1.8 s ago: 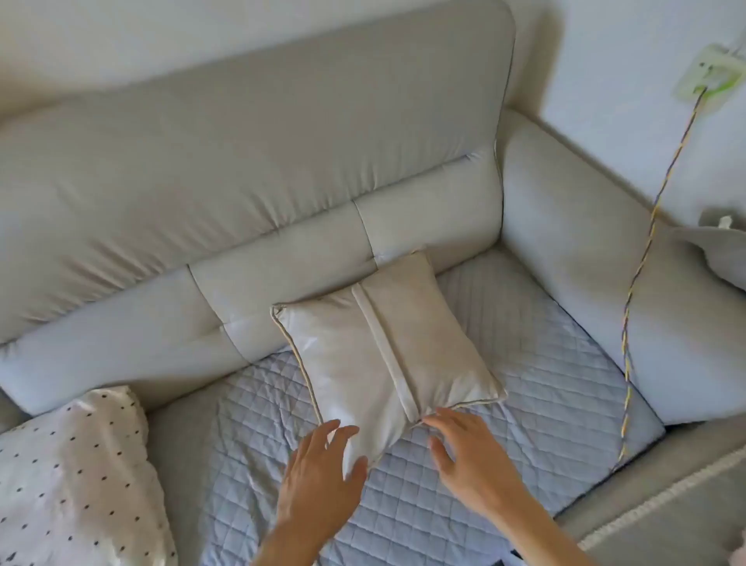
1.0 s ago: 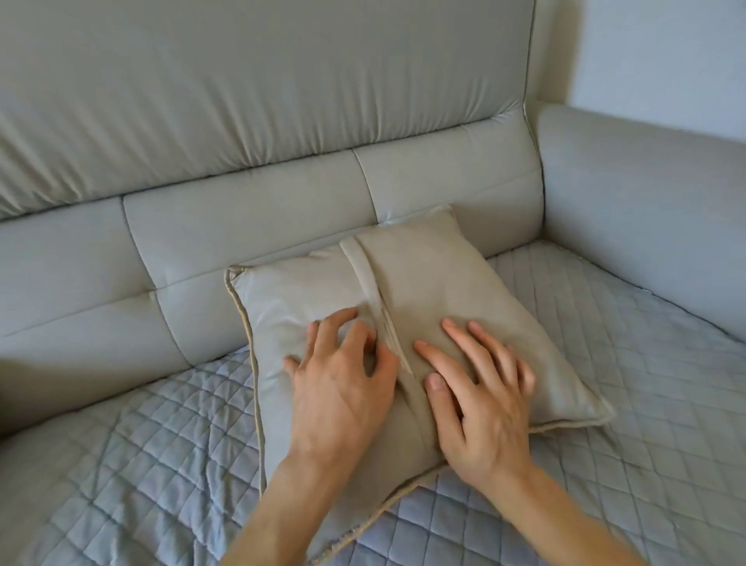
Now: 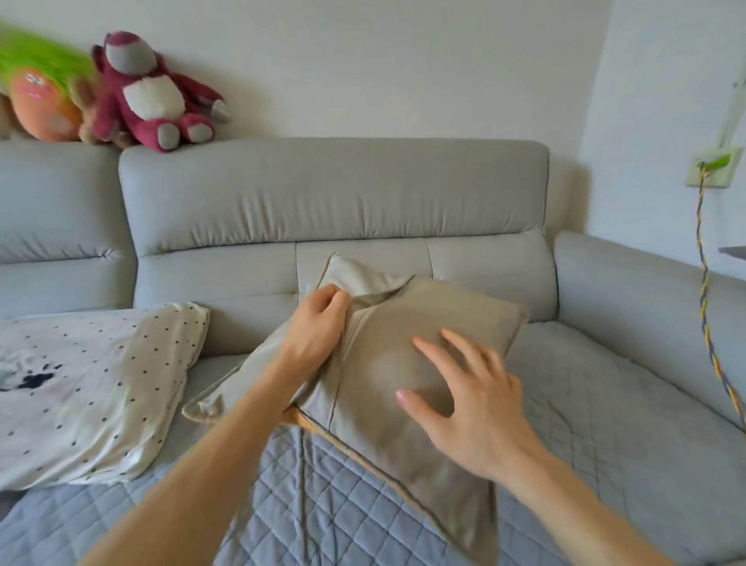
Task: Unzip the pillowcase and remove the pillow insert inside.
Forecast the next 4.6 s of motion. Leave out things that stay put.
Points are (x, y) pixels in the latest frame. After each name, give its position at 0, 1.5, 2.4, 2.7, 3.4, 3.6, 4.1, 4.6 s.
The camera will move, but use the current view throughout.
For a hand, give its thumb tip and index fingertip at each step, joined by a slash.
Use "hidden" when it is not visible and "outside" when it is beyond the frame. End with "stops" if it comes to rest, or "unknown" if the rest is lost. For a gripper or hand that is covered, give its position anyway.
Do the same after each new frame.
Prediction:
beige and orange zippered pillowcase: (385, 373) (371, 479) (420, 480) (412, 494) (413, 498) (412, 507) (423, 500) (403, 470)
left hand: (343, 294)/(339, 312) (477, 392)/(459, 382) (515, 425)/(503, 433) (523, 431)/(518, 429) (547, 467)/(520, 447) (539, 451)/(515, 445) (512, 391)/(491, 392) (310, 366)/(309, 382)
right hand: (402, 393)/(415, 338) (467, 436)/(481, 441) (528, 451)/(522, 450) (524, 444)/(525, 444) (530, 441)/(526, 445) (529, 444)/(526, 449) (537, 432)/(537, 442) (530, 432)/(529, 442)

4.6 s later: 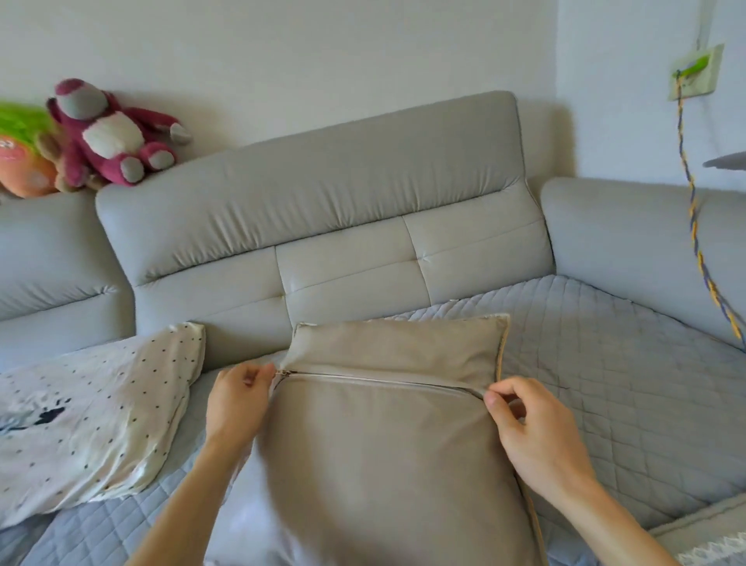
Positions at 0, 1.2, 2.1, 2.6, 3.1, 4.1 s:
beige and orange zippered pillowcase: (385, 449) (334, 460) (358, 477) (361, 481) (371, 463) (372, 488)
white pillow insert: hidden (314, 401) (342, 403) (330, 382) (365, 376) (362, 382)
left hand: (270, 363)/(273, 379) (245, 403)/(245, 422) (233, 422)/(232, 448) (280, 455)/(260, 423) (319, 394)/(301, 377) (274, 394)/(274, 382)
right hand: (487, 395)/(485, 405) (335, 380)/(321, 366) (446, 398)/(443, 354) (347, 407)/(362, 389) (370, 445)/(361, 410) (283, 422)/(293, 405)

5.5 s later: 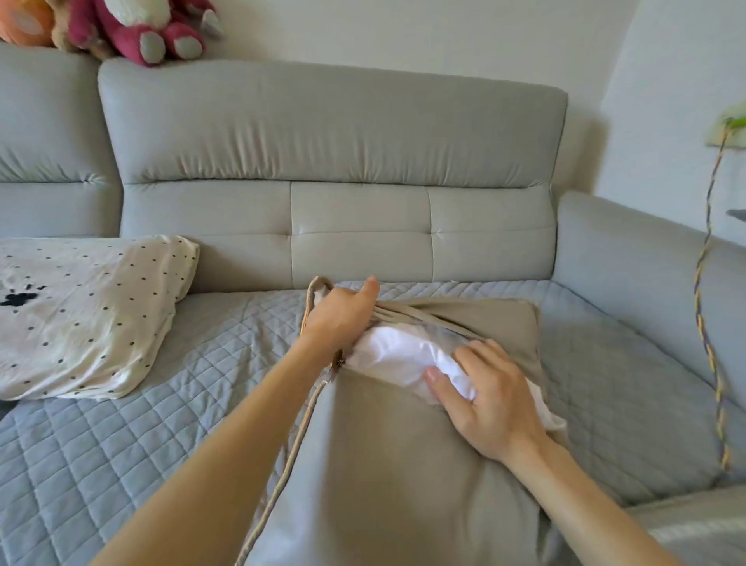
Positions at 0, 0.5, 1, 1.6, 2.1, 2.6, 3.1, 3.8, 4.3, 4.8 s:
beige and orange zippered pillowcase: (414, 449) (409, 461) (405, 439) (422, 438) (339, 303) (387, 324) (384, 325) (388, 313) (316, 435) (315, 412)
white pillow insert: (420, 362) (467, 402) (449, 362) (439, 327) (397, 327) (338, 375) (325, 362) (327, 346) (362, 370) (399, 397)
left hand: (370, 276)/(370, 314) (342, 290)/(347, 331) (336, 290)/(333, 294) (413, 260)/(380, 272) (321, 326)/(327, 343) (304, 352)/(282, 334) (283, 340)/(278, 339) (237, 316)/(241, 339) (278, 299)/(260, 310) (322, 266)/(296, 264)
right hand: (433, 364)/(464, 382) (339, 388)/(366, 379) (335, 339)/(350, 334) (444, 344)/(447, 328) (396, 331)/(383, 332) (368, 423)/(322, 409) (286, 442)/(289, 340) (286, 386)/(285, 372) (417, 377)/(404, 379) (328, 357)/(364, 289)

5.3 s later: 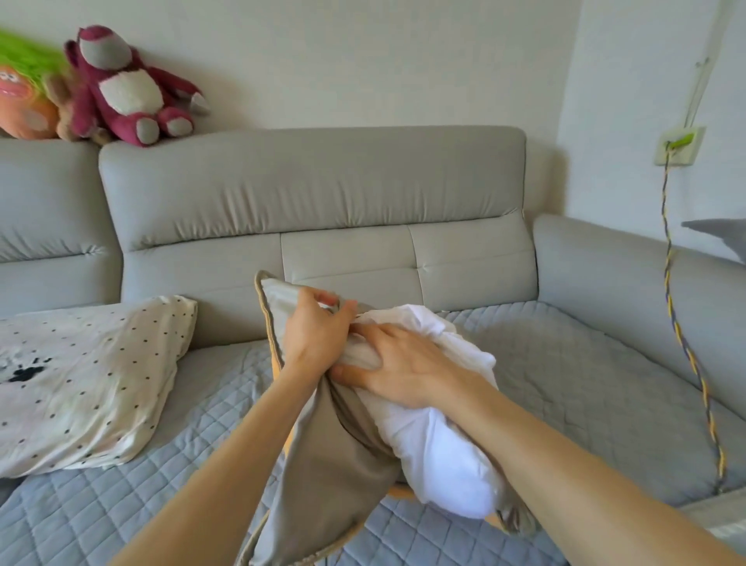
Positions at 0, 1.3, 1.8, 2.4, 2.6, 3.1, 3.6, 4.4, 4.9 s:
beige and orange zippered pillowcase: (338, 438) (391, 351) (348, 368) (331, 367) (323, 367) (340, 376) (343, 368) (368, 357) (352, 378)
white pillow insert: (431, 408) (422, 217) (453, 408) (453, 422) (452, 414) (446, 417) (456, 431) (474, 444) (480, 470)
left hand: (352, 296)/(332, 300) (312, 191)/(304, 201) (266, 404)/(258, 400) (343, 368)/(346, 351) (336, 362)/(332, 363) (306, 352)/(319, 369) (302, 328)/(301, 344) (320, 285)/(301, 300) (250, 329)/(252, 330)
right hand: (330, 369)/(342, 326) (495, 207)/(475, 204) (505, 436)/(484, 420) (378, 391)/(385, 353) (378, 407)/(383, 377) (352, 404)/(379, 421) (409, 413)/(439, 431) (394, 403)/(404, 394) (461, 488)/(452, 493)

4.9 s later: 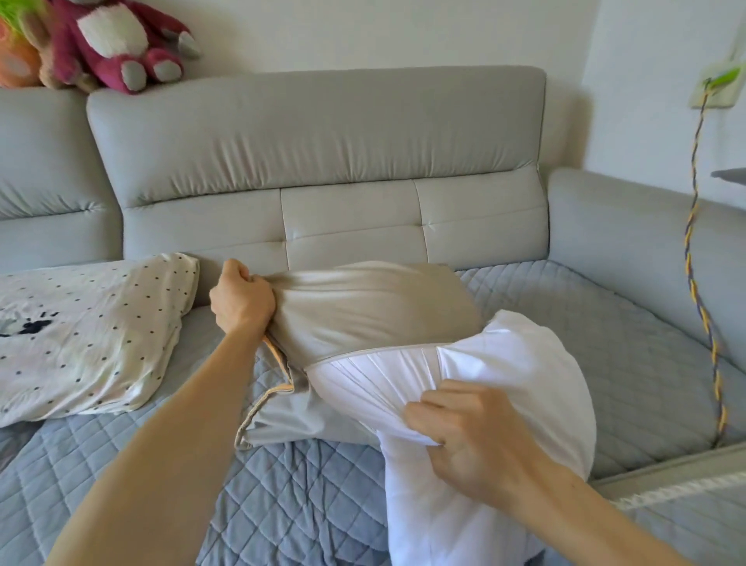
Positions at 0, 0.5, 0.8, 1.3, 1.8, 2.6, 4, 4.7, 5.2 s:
beige and orange zippered pillowcase: (350, 333) (335, 357) (344, 335) (373, 360) (361, 372) (381, 383) (295, 436) (283, 422) (295, 412)
white pillow insert: (472, 420) (493, 375) (489, 388) (501, 392) (498, 379) (510, 372) (394, 345) (384, 356) (420, 322)
left hand: (246, 282)/(248, 283) (284, 278)/(273, 267) (297, 287)/(300, 278) (374, 285)/(365, 259) (364, 271)/(367, 263) (353, 280)/(358, 270) (308, 342)/(291, 315) (278, 336)/(278, 343) (222, 337)/(209, 345)
right hand: (451, 436)/(441, 440) (422, 303)/(423, 244) (397, 377)/(402, 318) (382, 342)/(412, 342) (416, 356)/(431, 365) (502, 319)/(520, 333) (474, 415)/(466, 415) (312, 416)/(333, 385) (470, 336)/(466, 303)

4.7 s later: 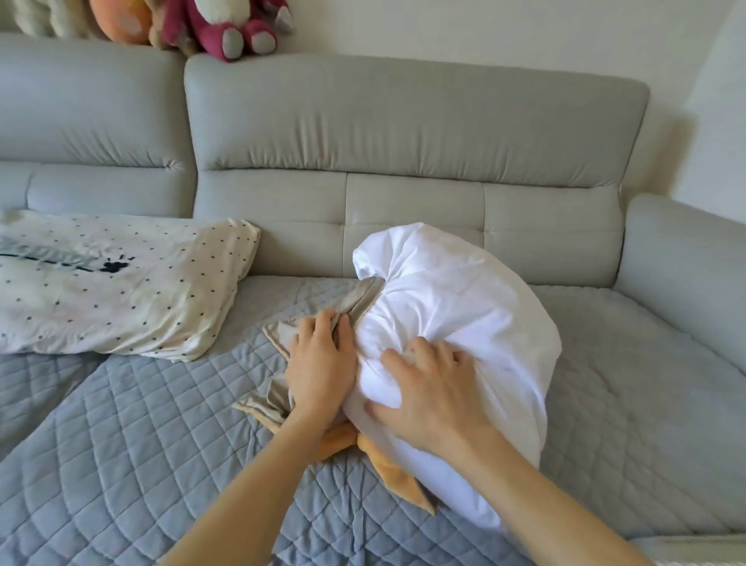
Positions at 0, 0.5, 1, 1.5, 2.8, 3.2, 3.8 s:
beige and orange zippered pillowcase: (332, 403) (337, 395) (303, 350) stops
white pillow insert: (449, 356) (492, 328) (460, 366) (463, 413) (480, 374) (471, 343) (597, 301)
left hand: (341, 316)/(337, 324) (283, 308)/(267, 314) (357, 442)/(388, 413) (445, 336)/(409, 271) (427, 372)/(385, 310) (398, 222)/(369, 253) (497, 150)/(472, 151)
right hand: (367, 403)/(390, 375) (547, 353)/(548, 317) (553, 463)/(550, 469) (529, 371)/(570, 351) (564, 285)/(582, 315) (553, 290)/(558, 284) outside

